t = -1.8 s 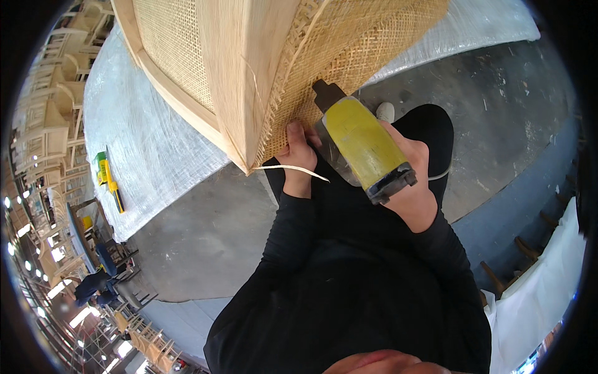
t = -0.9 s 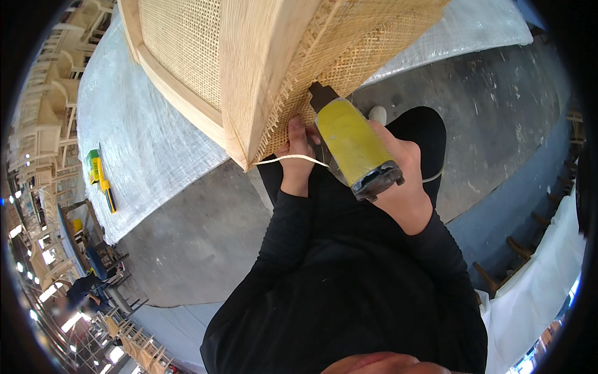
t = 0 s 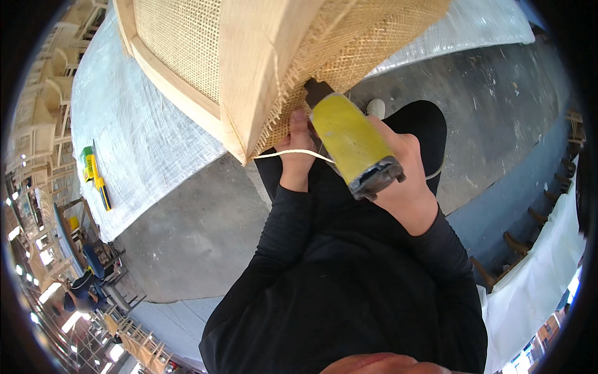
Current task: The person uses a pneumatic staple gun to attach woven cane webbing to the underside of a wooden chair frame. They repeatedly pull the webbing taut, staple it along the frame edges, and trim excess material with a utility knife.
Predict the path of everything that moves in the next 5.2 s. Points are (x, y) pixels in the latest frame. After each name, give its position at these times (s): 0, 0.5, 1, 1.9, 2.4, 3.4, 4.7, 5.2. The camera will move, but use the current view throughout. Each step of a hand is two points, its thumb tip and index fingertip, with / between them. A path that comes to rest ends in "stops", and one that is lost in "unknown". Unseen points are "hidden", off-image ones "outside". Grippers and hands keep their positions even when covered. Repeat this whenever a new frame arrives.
yellow pneumatic staple gun: (352, 140) (345, 143) (337, 142) (341, 148) (338, 135) (321, 155) (307, 163) (304, 167)
left hand: (294, 111)/(301, 104) (294, 109)/(299, 104) (277, 114)/(287, 112) (269, 125)/(280, 126) (272, 124)/(281, 120) (287, 121)/(284, 112) (288, 125)/(288, 113) (274, 130)/(284, 113)
right hand: (343, 162)/(350, 133) (342, 171)/(347, 130) (340, 170)/(344, 131) (337, 171)/(341, 130) (334, 164)/(338, 135) (324, 177)/(326, 138) (318, 183)/(316, 151) (314, 186)/(312, 149)

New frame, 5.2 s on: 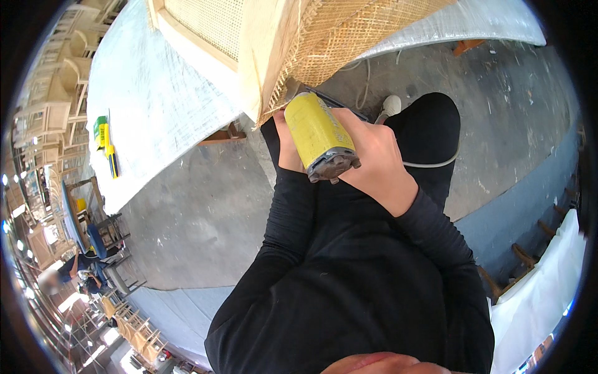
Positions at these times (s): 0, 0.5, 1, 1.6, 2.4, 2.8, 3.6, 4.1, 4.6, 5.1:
yellow pneumatic staple gun: (320, 132) (313, 131) (313, 142) (306, 145) (300, 152) (305, 153) (298, 152) (291, 145) (297, 147) (309, 159)
left hand: (291, 103)/(302, 89) (276, 103)/(299, 86) (267, 94)/(300, 81) (270, 102)/(297, 86) (303, 94)/(309, 108) (303, 95)/(312, 106) (220, 121)/(214, 99) (239, 92)/(234, 65) (228, 77)/(234, 54) (266, 109)/(233, 59)
right hand: (329, 155)/(330, 113) (330, 153)/(327, 118) (324, 158)/(325, 124) (325, 160)/(320, 126) (322, 166)/(315, 126) (325, 166)/(320, 128) (316, 162)/(314, 129) (310, 161)/(316, 131) (316, 164)/(318, 132) (326, 176)/(324, 139)

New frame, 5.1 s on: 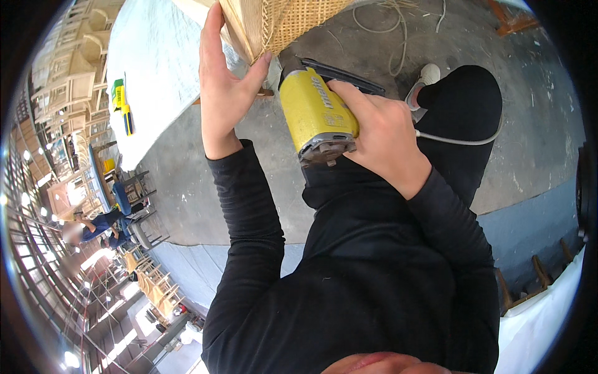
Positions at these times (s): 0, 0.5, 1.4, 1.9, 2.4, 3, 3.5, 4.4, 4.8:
yellow pneumatic staple gun: (316, 110) (302, 99) (303, 101) (298, 99) (294, 99) (424, 138) (540, 52) hidden hidden
wooden chair with cane webbing: (263, 20) (263, 20) (263, 20) (263, 20) (263, 20) (274, 8) outside hidden hidden
left hand: (267, 54)/(222, 4) (265, 55)/(218, 8) (260, 60)/(219, 11) (264, 62)/(218, 11) (262, 61)/(221, 9) (270, 54)/(219, 8) (267, 65)/(207, 44) (243, 56)/(208, 42) outside
right hand: (336, 132)/(332, 87) (325, 115)/(318, 74) (326, 115)/(316, 73) (319, 115)/(315, 76) (319, 114)/(318, 82) (439, 154)/(434, 124) (534, 69)/(538, 67) unknown

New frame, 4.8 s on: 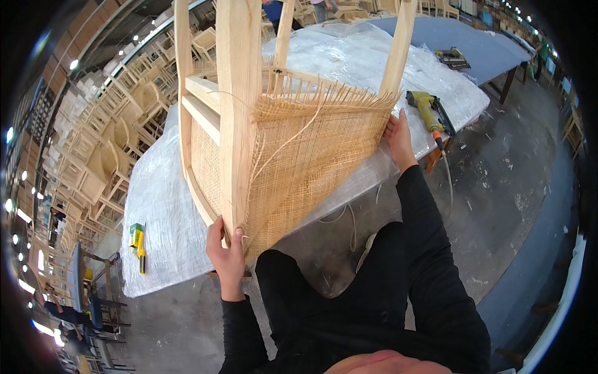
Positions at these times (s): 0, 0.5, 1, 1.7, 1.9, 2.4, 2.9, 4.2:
yellow pneumatic staple gun: (428, 112) (428, 112) (428, 112) hidden hidden hidden hidden (366, 205)
wooden chair with cane webbing: (276, 140) (259, 157) (262, 166) (292, 201) stops
left hand: (236, 229)/(223, 218) (190, 238)/(185, 224) (184, 252)/(178, 247) (370, 142)/(367, 137) (354, 149)/(358, 136) (359, 160)/(360, 148) (367, 154)/(366, 146) (366, 150)/(370, 143)
right hand: (403, 109)/(380, 112) (388, 161)/(367, 155) (386, 160)/(368, 151) (342, 244)/(343, 237) (346, 237)/(346, 232) (378, 205)/(375, 200) (422, 116)/(428, 112) (371, 208)/(370, 187)

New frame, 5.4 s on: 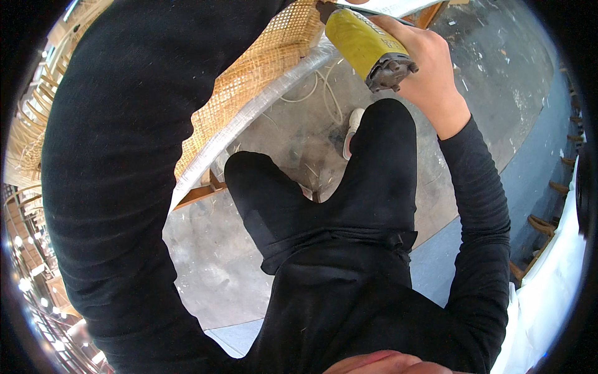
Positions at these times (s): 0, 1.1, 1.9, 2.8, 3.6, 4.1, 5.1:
yellow pneumatic staple gun: (364, 47) (362, 47) (356, 52) (364, 59) (348, 73) (349, 65) (349, 73)
right hand: (375, 59)/(365, 20) (379, 61)/(365, 23) (368, 65)/(360, 27) (380, 75)/(367, 40) (356, 84)/(350, 48) (378, 78)/(352, 38) (355, 82)/(353, 51)

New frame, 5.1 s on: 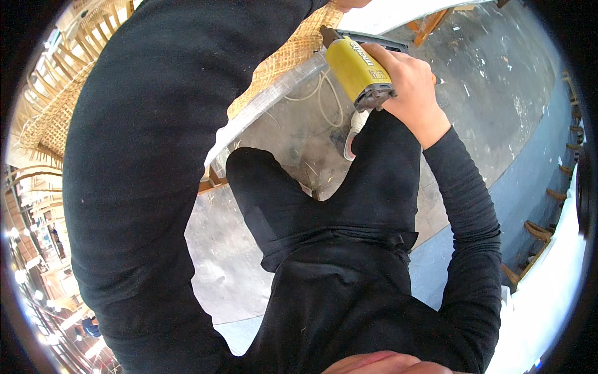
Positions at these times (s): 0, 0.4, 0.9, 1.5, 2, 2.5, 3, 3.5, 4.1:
yellow pneumatic staple gun: (357, 70) (357, 66) (353, 70) (461, 32) (449, 199) (449, 170) (248, 217) (316, 152) (304, 177)
left hand: outside outside outside outside (422, 209)/(418, 194) (381, 197)/(381, 175) (263, 230)/(245, 211) (98, 208)/(91, 221) (101, 221)/(101, 223)
right hand: (362, 79)/(362, 49) (361, 78)/(362, 48) (358, 79)/(360, 51) (443, 36)/(448, 17) (444, 194)/(448, 200) (443, 172)/(444, 167) (236, 216)/(227, 198) (313, 175)/(326, 144) (304, 190)/(303, 176)

